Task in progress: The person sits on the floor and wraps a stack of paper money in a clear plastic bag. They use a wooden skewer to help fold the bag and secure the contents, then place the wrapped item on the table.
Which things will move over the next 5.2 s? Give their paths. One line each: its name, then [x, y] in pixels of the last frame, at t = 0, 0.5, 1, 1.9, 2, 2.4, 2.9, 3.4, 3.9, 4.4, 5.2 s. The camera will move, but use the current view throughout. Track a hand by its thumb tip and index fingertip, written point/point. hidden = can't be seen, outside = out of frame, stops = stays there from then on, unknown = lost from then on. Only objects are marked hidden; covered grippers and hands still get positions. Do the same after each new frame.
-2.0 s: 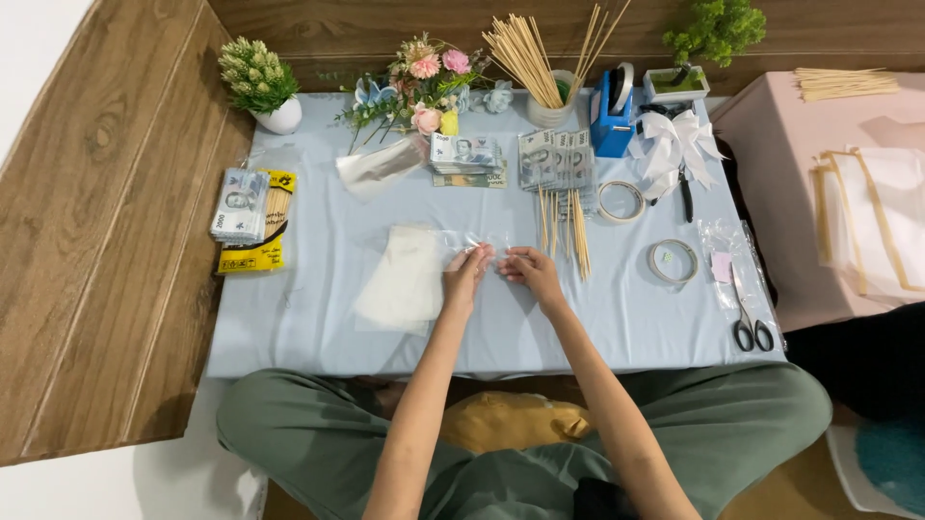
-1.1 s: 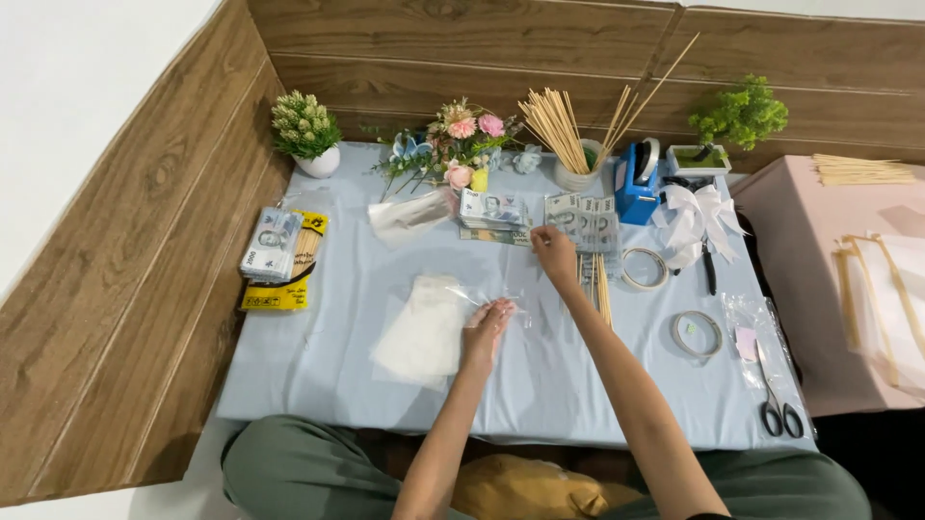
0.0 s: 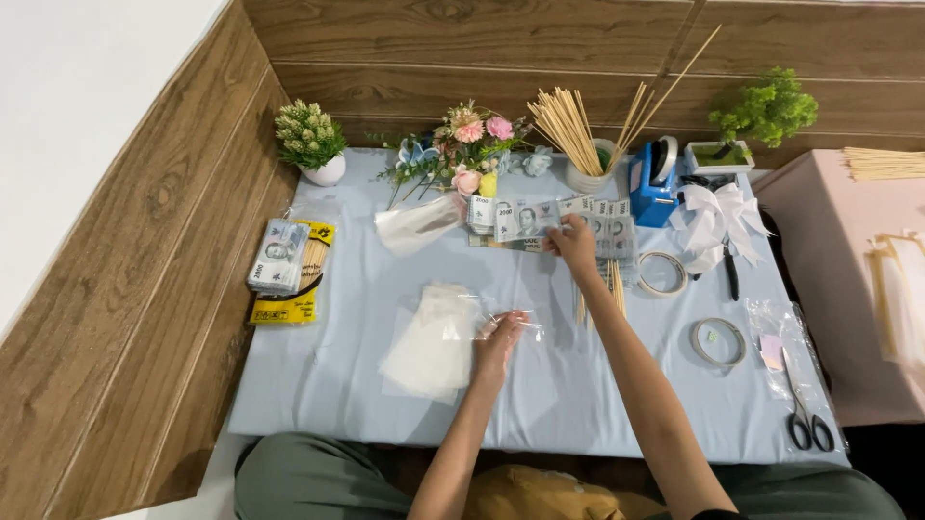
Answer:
clear plastic sleeve: [504, 321] [508, 326] [494, 329] [492, 325] stops
gray 2000 banknote: [526, 220] [539, 326] [571, 323] [557, 348] [556, 347] [561, 335] [560, 345] [552, 345] stops
right hand: [548, 229]/[556, 221] [554, 339]/[559, 332] [599, 335]/[597, 325] [580, 348]/[576, 340] [580, 347]/[577, 338] [584, 340]/[583, 331] [582, 345]/[578, 340] [574, 344]/[569, 336] [573, 344]/[568, 336] stops

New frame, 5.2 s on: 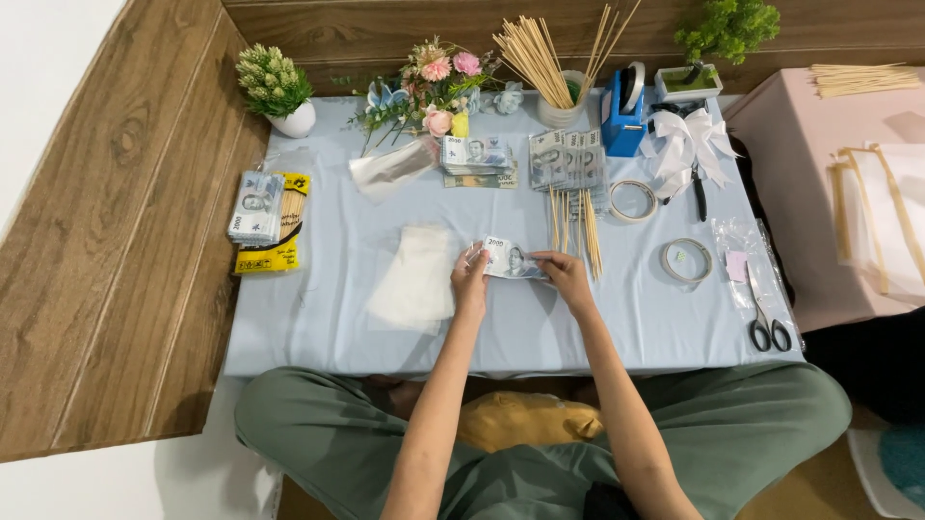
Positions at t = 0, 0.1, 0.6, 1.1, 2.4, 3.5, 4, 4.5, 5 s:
clear plastic sleeve: [458, 250] [458, 249] [461, 251] [466, 249] [479, 251] [481, 246] [487, 247] stops
gray 2000 banknote: [513, 260] [513, 259] [507, 260] [508, 258] [482, 252] [481, 246] [487, 247] stops
left hand: [488, 248]/[479, 241] [489, 248]/[480, 242] [491, 251]/[479, 244] [496, 247]/[484, 243] [502, 251]/[488, 245] [507, 248]/[502, 258] [513, 253]/[505, 253] [479, 243]/[477, 239] [485, 242]/[478, 235]
right hand: [537, 262]/[528, 253] [538, 261]/[528, 253] [530, 260]/[525, 252] [534, 263]/[530, 253] [511, 262]/[512, 260] [510, 262]/[516, 264] stops

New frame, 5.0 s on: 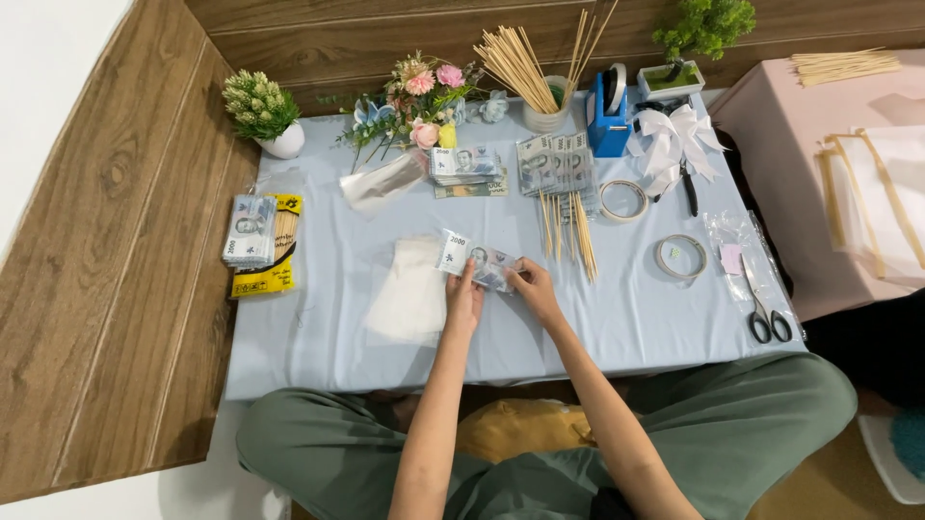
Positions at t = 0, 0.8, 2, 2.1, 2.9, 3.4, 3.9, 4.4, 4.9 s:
clear plastic sleeve: [478, 263] [478, 264] [471, 263] [471, 263] [500, 235] [503, 248] stops
gray 2000 banknote: [477, 263] [476, 264] [468, 261] [468, 261] [500, 232] [503, 245] stops
left hand: [473, 252]/[467, 245] [475, 253]/[467, 245] [472, 253]/[462, 247] [472, 251]/[462, 245] [494, 267]/[485, 243] [496, 280]/[498, 277] [494, 278]/[495, 270] [491, 279]/[488, 251] [490, 282]/[493, 275]
right hand: [504, 270]/[509, 275] [503, 277]/[506, 282] [537, 248]/[502, 255] [510, 262]/[502, 259] [520, 253]/[516, 255] [509, 275]/[510, 273] [517, 279]/[520, 276] [519, 278]/[520, 254] [519, 279]/[527, 260]

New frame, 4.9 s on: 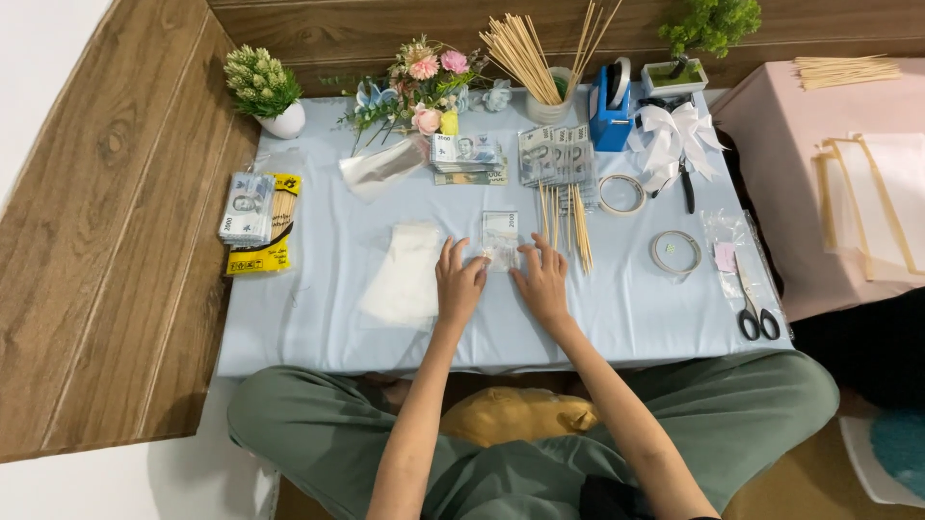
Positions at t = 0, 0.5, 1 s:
right hand: [512, 270]/[521, 251] [511, 268]/[513, 257] [496, 274]/[485, 256]

